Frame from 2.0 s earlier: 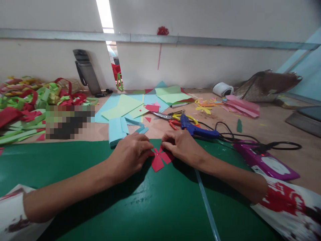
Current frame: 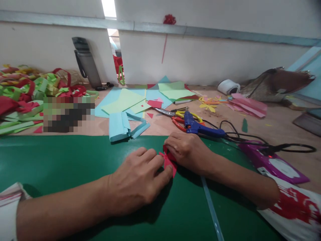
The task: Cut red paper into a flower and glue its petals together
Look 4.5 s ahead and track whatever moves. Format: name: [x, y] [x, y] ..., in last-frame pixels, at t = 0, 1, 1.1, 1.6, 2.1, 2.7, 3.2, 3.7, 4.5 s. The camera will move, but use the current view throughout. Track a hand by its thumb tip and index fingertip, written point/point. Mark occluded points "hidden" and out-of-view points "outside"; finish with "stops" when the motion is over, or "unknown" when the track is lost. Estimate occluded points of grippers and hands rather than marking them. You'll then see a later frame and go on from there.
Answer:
red paper flower: [167, 160] [163, 155] [163, 155] [163, 154] [165, 153] [164, 154] stops
left hand: [165, 179]/[172, 171] [161, 172]/[156, 172] [161, 172]/[156, 171] [163, 173]/[161, 169] [162, 172]/[160, 169] [162, 172]/[161, 169] [161, 170]/[160, 169] [162, 170]/[160, 169] [161, 170]/[158, 170]
right hand: [168, 145]/[167, 150] [169, 145]/[169, 151] [169, 146]/[168, 151] [170, 145]/[167, 150] [170, 142]/[166, 140] [169, 144]/[163, 147] [167, 146]/[163, 151] [169, 146]/[164, 153] [167, 147]/[164, 155]

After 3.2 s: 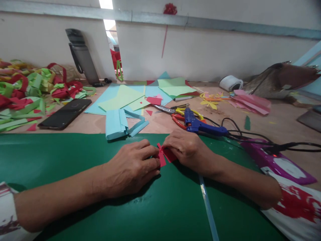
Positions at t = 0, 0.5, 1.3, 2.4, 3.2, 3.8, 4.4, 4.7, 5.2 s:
left hand: [160, 170]/[159, 169] [160, 170]/[158, 169] [160, 170]/[156, 169] [160, 173]/[156, 169] [159, 171]/[156, 169] [160, 171]/[156, 169] [160, 169]/[158, 169] [155, 145]/[158, 152] [156, 143]/[159, 146]

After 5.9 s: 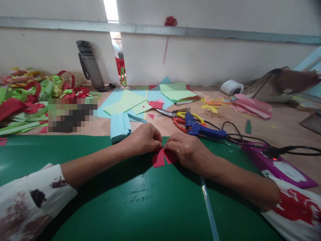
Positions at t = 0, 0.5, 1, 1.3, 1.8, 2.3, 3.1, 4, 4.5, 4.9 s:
left hand: [160, 146]/[159, 149] [165, 147]/[159, 148] [162, 148]/[160, 148] [162, 147]/[159, 148] [162, 146]/[160, 148] [164, 146]/[164, 148] stops
right hand: [171, 145]/[166, 152] [170, 146]/[164, 150] [171, 146]/[164, 151] [171, 145]/[164, 152] [171, 146]/[165, 151] [171, 145]/[166, 151] [175, 142]/[171, 147] [179, 160]/[179, 162] [177, 158]/[179, 161] [182, 155]/[177, 158]

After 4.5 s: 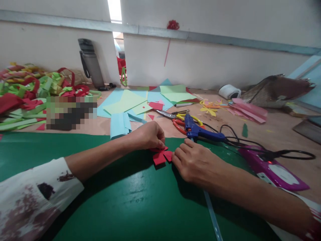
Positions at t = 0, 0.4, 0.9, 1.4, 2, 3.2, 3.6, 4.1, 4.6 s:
left hand: [165, 148]/[163, 148] [166, 147]/[162, 148] [164, 147]/[161, 148] [166, 148]/[162, 148] [163, 147]/[161, 148] [162, 147]/[161, 148] [158, 147]/[161, 152] [159, 164]/[157, 166] [158, 164]/[157, 165]
right hand: [176, 159]/[177, 162] [181, 156]/[176, 159] [174, 150]/[171, 153] [175, 157]/[176, 160] [172, 148]/[169, 151] [166, 148]/[170, 155] [166, 148]/[172, 155] [165, 150]/[170, 156] [164, 150]/[169, 157]

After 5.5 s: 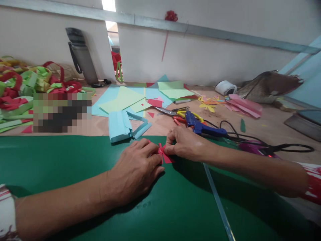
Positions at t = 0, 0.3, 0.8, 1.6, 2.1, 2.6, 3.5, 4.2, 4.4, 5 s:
left hand: [164, 168]/[161, 165] [163, 168]/[160, 165] [163, 167]/[161, 165] [163, 166]/[162, 164] [164, 166]/[161, 164] [163, 167]/[160, 164] [164, 166]/[159, 165] [163, 166]/[160, 164] [164, 166]/[161, 163] [163, 162]/[170, 156]
right hand: [171, 150]/[171, 154] [168, 150]/[171, 154] [169, 150]/[172, 153] [168, 149]/[170, 153] [167, 149]/[170, 153] [166, 150]/[166, 146] [165, 150]/[163, 147] [167, 143]/[166, 148] [173, 143]/[166, 147] [171, 153]/[172, 152]

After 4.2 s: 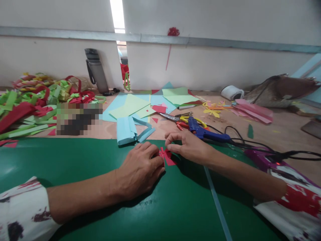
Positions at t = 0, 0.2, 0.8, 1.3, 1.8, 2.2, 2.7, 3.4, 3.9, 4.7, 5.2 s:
left hand: [164, 168]/[162, 166] [165, 168]/[163, 166] [164, 164]/[171, 159] [153, 156]/[156, 153] [159, 161]/[160, 161] [163, 162]/[163, 160] [164, 160]/[163, 166] [172, 185]/[166, 176] [174, 189]/[169, 173] [173, 191]/[170, 175] [172, 190]/[170, 177]
right hand: [168, 147]/[168, 151] [174, 147]/[168, 151] [172, 157]/[173, 155] [176, 156]/[176, 159] [172, 166]/[171, 165] [176, 157]/[175, 161] [175, 161]/[172, 158] [171, 154]/[174, 162] [173, 155]/[176, 163] [173, 154]/[174, 162] [173, 152]/[175, 161]

